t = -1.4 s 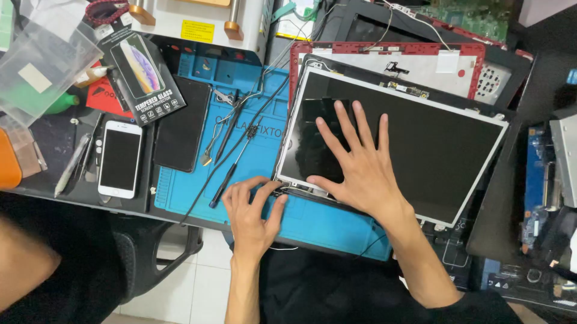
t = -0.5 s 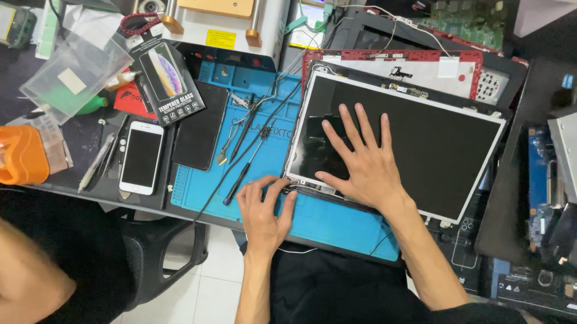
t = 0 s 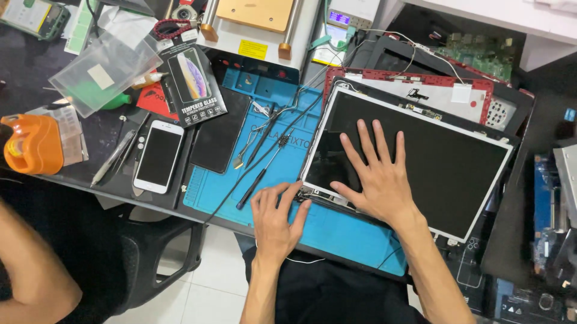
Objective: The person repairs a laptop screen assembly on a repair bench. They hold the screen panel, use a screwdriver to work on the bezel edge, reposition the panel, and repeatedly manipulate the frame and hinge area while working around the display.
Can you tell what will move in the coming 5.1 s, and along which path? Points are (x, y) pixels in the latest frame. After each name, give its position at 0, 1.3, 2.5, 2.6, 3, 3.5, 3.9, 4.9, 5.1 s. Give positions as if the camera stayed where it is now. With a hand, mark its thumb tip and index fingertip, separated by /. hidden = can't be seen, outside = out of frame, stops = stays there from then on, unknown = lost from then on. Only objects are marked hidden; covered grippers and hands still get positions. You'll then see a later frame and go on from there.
left hand: (308, 201)/(299, 184) (311, 202)/(303, 179) (311, 202)/(302, 179) (311, 202)/(302, 179) (311, 202)/(304, 181) (307, 201)/(301, 181) (307, 200)/(302, 180) (282, 198)/(282, 183) (251, 190)/(243, 180)
right hand: (332, 185)/(343, 136) (330, 172)/(332, 135) (329, 173)/(332, 136) (329, 174)/(331, 135) (328, 173)/(332, 134) (327, 175)/(332, 135) (328, 172)/(332, 133) (325, 171)/(328, 135) (324, 172)/(326, 135)

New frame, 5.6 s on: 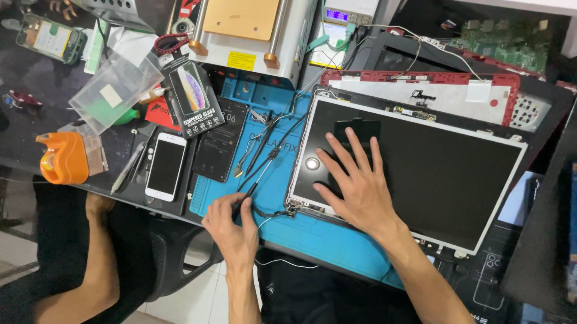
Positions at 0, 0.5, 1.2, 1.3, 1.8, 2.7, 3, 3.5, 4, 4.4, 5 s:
black-handled screwdriver: (257, 181) (288, 191) stops
left hand: (250, 200)/(245, 196) (269, 204)/(264, 197) (272, 202)/(268, 197) (271, 201)/(268, 196) (271, 202)/(269, 194) (268, 203)/(265, 197) (269, 204)/(266, 197) (269, 204)/(266, 198) (268, 206)/(265, 198) (273, 208)/(272, 200) (267, 205)/(265, 196)
right hand: (317, 187)/(319, 153) (329, 182)/(329, 168) (329, 186)/(329, 176) (328, 186)/(328, 175) (326, 188)/(328, 176) (327, 187)/(324, 185) (328, 184)/(327, 183) (341, 173)/(337, 174) (362, 168)/(354, 176) (345, 171)/(343, 170) (331, 182)/(326, 176)

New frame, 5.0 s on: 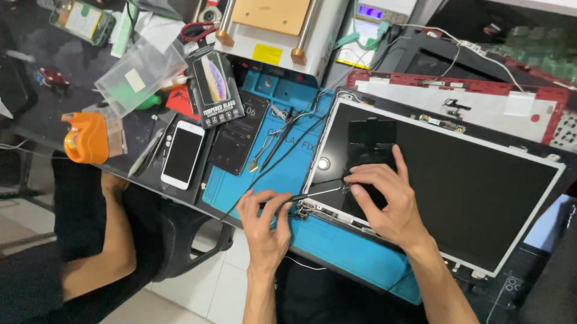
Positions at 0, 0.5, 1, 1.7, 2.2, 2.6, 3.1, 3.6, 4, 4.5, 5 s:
black-handled screwdriver: (309, 195) (308, 194) (309, 195) (308, 194) (315, 195) (316, 197) (319, 197) (328, 192) (343, 183) (338, 183) (339, 180)
laptop screen assembly: (431, 183) (431, 183) (431, 183) (431, 183) (431, 183) (431, 183) (431, 183) (431, 183) (431, 183) (431, 183) (438, 201)
left hand: (287, 206)/(287, 197) (286, 201)/(286, 193) (287, 204)/(287, 197) (286, 205)/(285, 199) (294, 204)/(292, 199) (296, 204)/(295, 199) (298, 204)/(297, 200) (310, 203)/(310, 198) (326, 193)/(325, 189) (324, 193)/(323, 187) (324, 189)/(322, 184)
right hand: (356, 188)/(351, 181) (350, 193)/(350, 185) (351, 191)/(349, 189) (378, 174)/(377, 175) (379, 175)/(380, 174) (382, 175)/(381, 172) (383, 176)/(382, 173) (393, 171)/(396, 149) (431, 161)/(431, 143) (485, 175)/(507, 149) (483, 187)/(534, 171)

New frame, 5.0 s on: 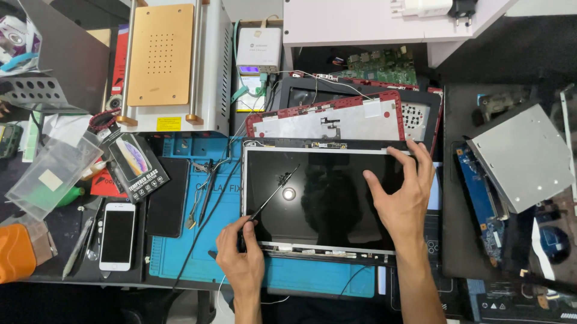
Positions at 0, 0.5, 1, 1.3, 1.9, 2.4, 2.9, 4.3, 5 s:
black-handled screwdriver: (261, 209) (243, 210) (232, 210) (265, 193) (322, 151) (342, 148) hidden hidden hidden
laptop screen assembly: (334, 199) (315, 200) (298, 206) (295, 205) (290, 204) stops
left hand: (249, 222)/(247, 218) (230, 225)/(228, 219) (218, 225)/(216, 222) (245, 206)/(244, 201) (316, 169)/(323, 149) (329, 164)/(332, 148) (365, 177)/(366, 161) (372, 158)/(369, 149) (382, 156)/(384, 146)
right hand: (367, 175)/(390, 151) (364, 178)/(373, 158) (348, 187)/(354, 175) (347, 189)/(349, 173) (342, 195)/(346, 170) (343, 192)/(347, 167) (335, 196)/(353, 166) (346, 192)/(357, 170) (350, 191)/(358, 171)

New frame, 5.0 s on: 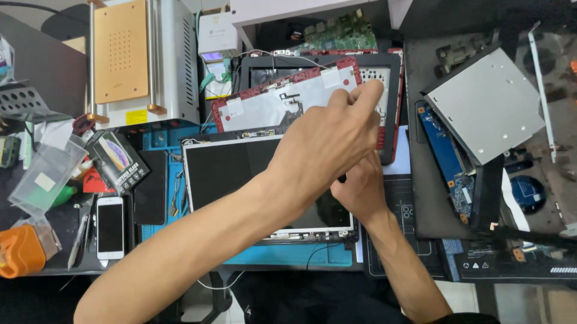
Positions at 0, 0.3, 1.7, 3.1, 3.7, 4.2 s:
left hand: (342, 126)/(342, 115) (337, 139)/(344, 126) (317, 132)/(319, 120) (314, 142)/(313, 131) (323, 127)/(316, 124) (254, 159)/(244, 164)

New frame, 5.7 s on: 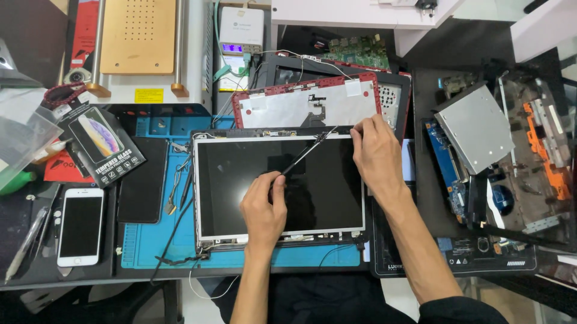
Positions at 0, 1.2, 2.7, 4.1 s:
right hand: (353, 131)/(358, 131) (358, 132)/(359, 129) (331, 140)/(331, 128) (330, 143)/(339, 118)

